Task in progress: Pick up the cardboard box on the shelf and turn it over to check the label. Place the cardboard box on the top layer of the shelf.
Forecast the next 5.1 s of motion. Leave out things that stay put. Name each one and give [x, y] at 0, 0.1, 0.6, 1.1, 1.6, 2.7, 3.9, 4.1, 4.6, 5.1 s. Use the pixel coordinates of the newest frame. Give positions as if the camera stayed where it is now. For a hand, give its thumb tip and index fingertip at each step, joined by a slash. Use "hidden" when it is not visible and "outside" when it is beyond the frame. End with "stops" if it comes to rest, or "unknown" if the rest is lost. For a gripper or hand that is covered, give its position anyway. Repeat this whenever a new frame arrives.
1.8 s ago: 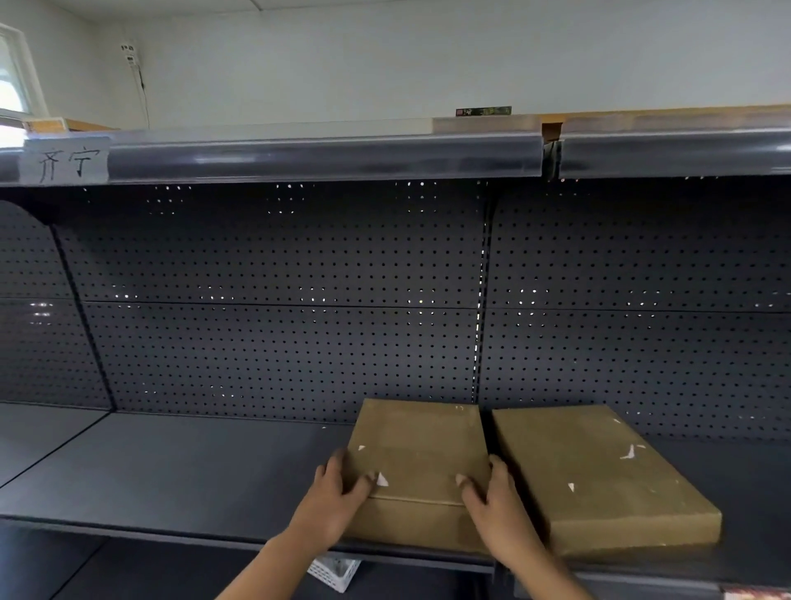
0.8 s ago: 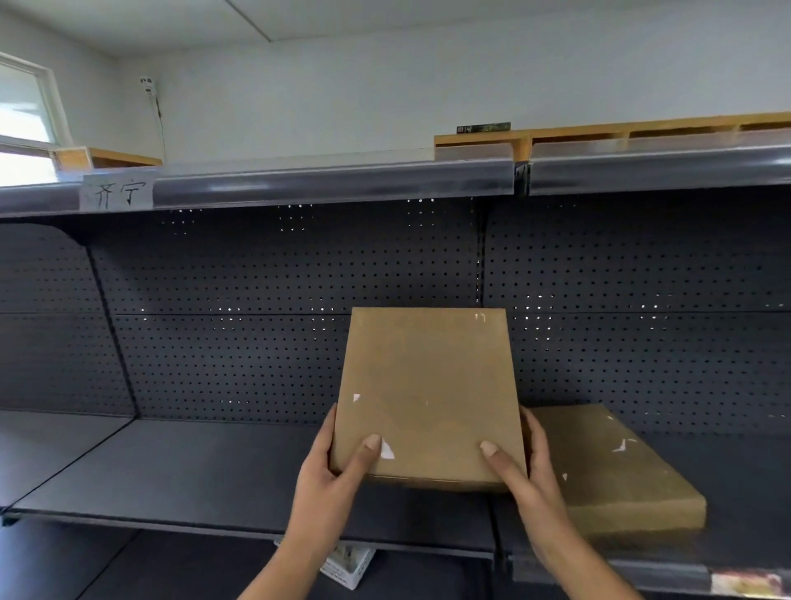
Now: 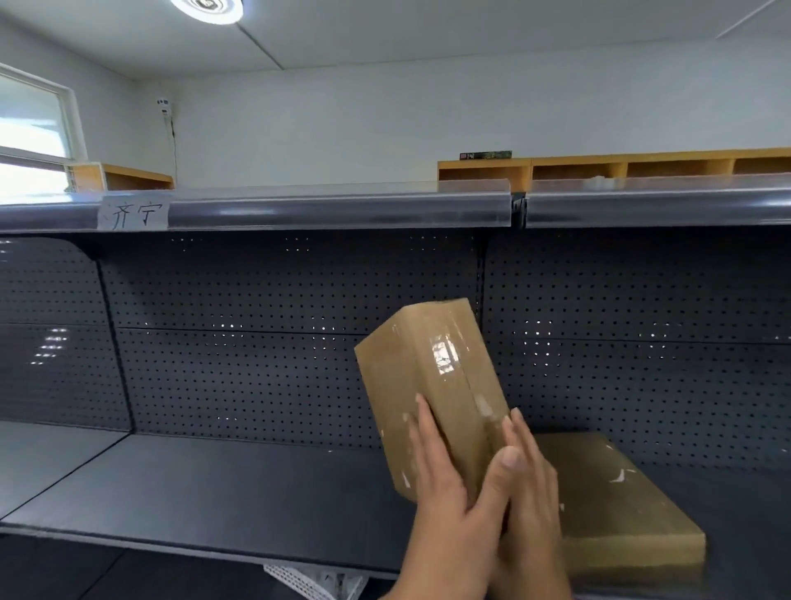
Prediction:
brown cardboard box labeled 济宁: [431, 393] [438, 391] [448, 407] [435, 400] [433, 389] [440, 394] [441, 439] [437, 441] [342, 425] [82, 441]
left hand: [510, 454]/[417, 385] [478, 433]/[395, 377] [475, 453]/[398, 388] [399, 434]/[354, 384] [348, 401]/[352, 378] [341, 437]/[336, 389] [374, 446]/[373, 425] [370, 452]/[372, 427] [249, 457]/[242, 426] outside
right hand: [475, 478]/[503, 410] [445, 512]/[480, 415] [429, 522]/[483, 423] [495, 461]/[495, 415] [529, 426]/[526, 389] [579, 453]/[568, 403] [532, 434]/[521, 419] [517, 441]/[514, 420] [430, 432]/[422, 397] [208, 426]/[219, 364]

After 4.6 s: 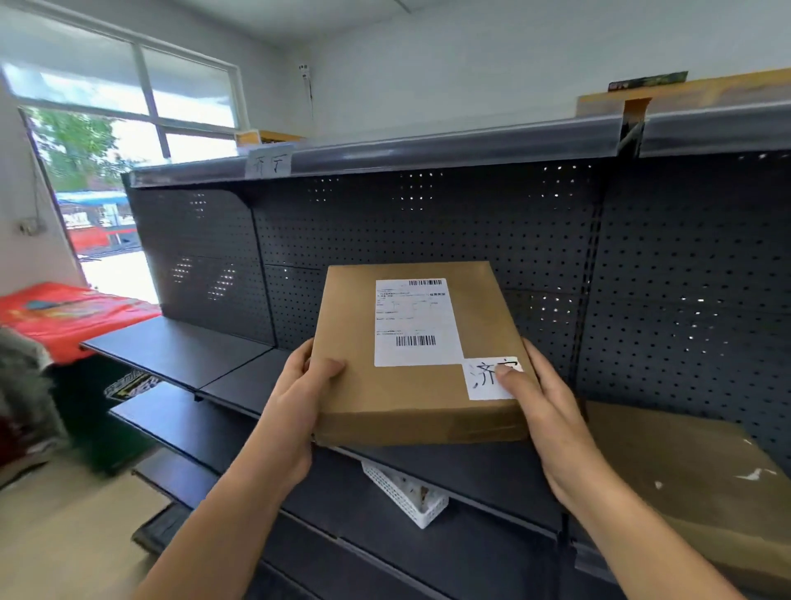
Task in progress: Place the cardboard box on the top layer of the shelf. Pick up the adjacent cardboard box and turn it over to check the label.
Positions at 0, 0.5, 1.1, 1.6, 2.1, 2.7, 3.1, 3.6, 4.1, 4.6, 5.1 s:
brown cardboard box labeled 济宁: [417, 351] [211, 322] [3, 189] [207, 83] [309, 108] [310, 121] [374, 112] stops
brown cardboard box labeled 汶上: [692, 489] [692, 489] [692, 489] [692, 489] [692, 489] [692, 489] [692, 489] [692, 489] [692, 489] [692, 489] [714, 477]
left hand: [338, 361]/[336, 338] [121, 348]/[121, 310] outside [158, 71]/[167, 80] [259, 80]/[263, 97] [257, 91]/[262, 112] [249, 87]/[257, 74] [300, 206]/[305, 184] [450, 310]/[460, 286] [595, 414]/[600, 388] [667, 468]/[602, 434]
right hand: [497, 370]/[494, 337] [302, 322]/[315, 281] [107, 179]/[135, 134] [243, 101]/[278, 59] [328, 105]/[376, 80] [328, 112]/[377, 111] [339, 102]/[347, 60] [411, 198]/[412, 173] [603, 341]/[602, 315] [762, 453]/[759, 433] outside

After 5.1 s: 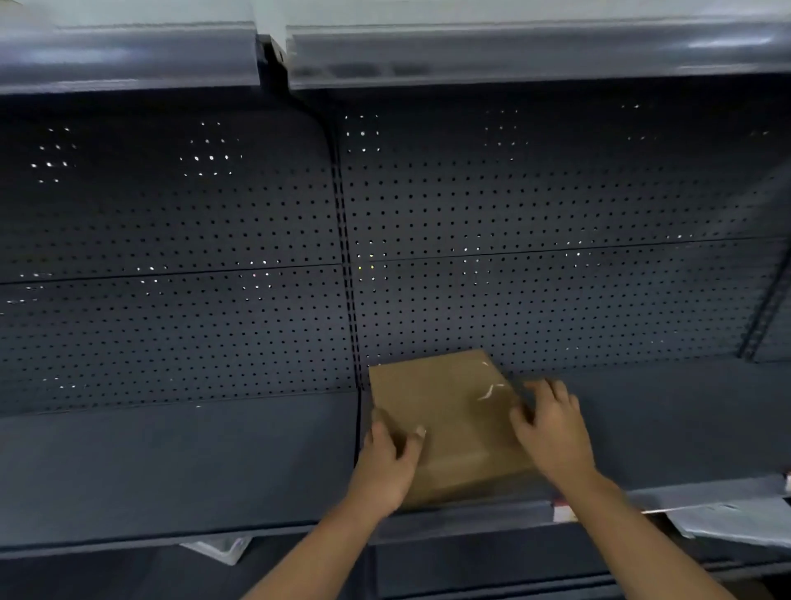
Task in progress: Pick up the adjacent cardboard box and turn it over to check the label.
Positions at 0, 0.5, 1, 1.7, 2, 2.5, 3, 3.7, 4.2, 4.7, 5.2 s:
brown cardboard box labeled 汶上: [450, 424] [441, 410] [404, 348] [353, 345] [315, 335] [333, 349] [339, 348] [347, 343] [363, 316] [327, 330] [318, 338]
left hand: [425, 420]/[381, 401] [409, 421]/[383, 404] [330, 379]/[314, 343] [301, 441]/[278, 362] [332, 455]/[274, 347] [302, 423]/[254, 338] [256, 428]/[203, 343] [175, 430]/[200, 344] [184, 419]/[203, 381] [279, 472]/[199, 399] [214, 424]/[156, 369]
right hand: [516, 413]/[528, 398] [504, 402]/[502, 410] [478, 386]/[484, 346] [363, 438]/[433, 347] [299, 511]/[344, 379] [295, 486]/[360, 381] [319, 473]/[311, 391] [377, 412]/[416, 341] [397, 386]/[450, 313] [312, 465]/[411, 386] [416, 341]/[448, 307]

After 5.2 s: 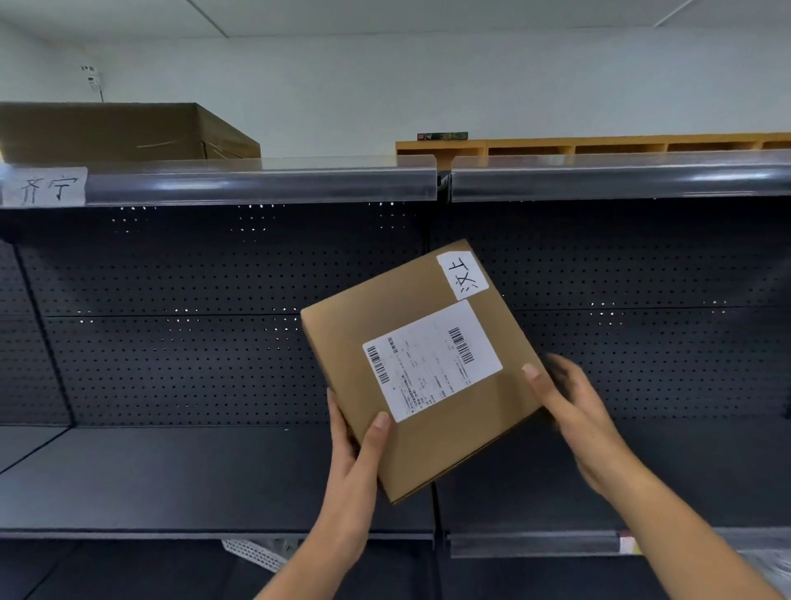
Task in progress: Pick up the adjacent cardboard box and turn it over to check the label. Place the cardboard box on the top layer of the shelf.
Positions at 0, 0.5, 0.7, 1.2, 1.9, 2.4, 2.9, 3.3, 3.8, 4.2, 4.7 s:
brown cardboard box labeled 汶上: [426, 366] [448, 367] [454, 371] [467, 345] [443, 353] [441, 363] [479, 373] [557, 402] [744, 457] outside outside
left hand: [390, 412]/[333, 377] [368, 356]/[356, 339] [313, 352]/[347, 360] [427, 390]/[376, 354] [367, 361]/[358, 333] [365, 375]/[354, 345] [398, 383]/[398, 352] [460, 407]/[448, 368] [593, 437]/[577, 385] [788, 417]/[723, 348] outside
right hand: [529, 363]/[537, 345] [507, 424]/[497, 403] [499, 434]/[488, 416] [434, 412]/[460, 408] [534, 368]/[519, 353] [532, 386]/[525, 374] [580, 403]/[567, 394] [686, 467]/[674, 434] outside outside outside

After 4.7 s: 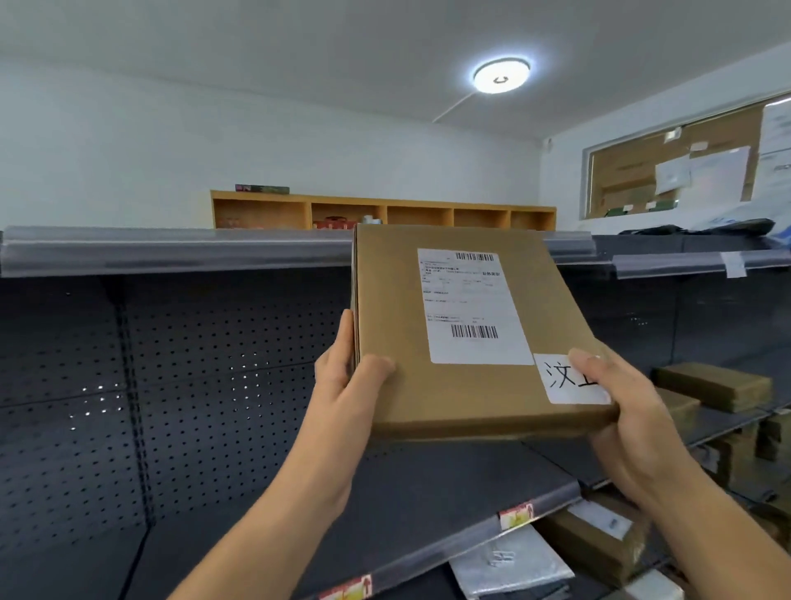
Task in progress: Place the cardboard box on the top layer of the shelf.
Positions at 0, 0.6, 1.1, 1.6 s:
brown cardboard box labeled 汶上: [472, 333] [467, 224] [398, 191] [385, 212]
left hand: [385, 355]/[349, 298] [385, 209]/[362, 186] [347, 150]/[346, 168] [330, 175]/[332, 198]
right hand: [577, 354]/[551, 344] [544, 212]/[531, 216] [449, 156]/[441, 173] [433, 166]/[432, 200]

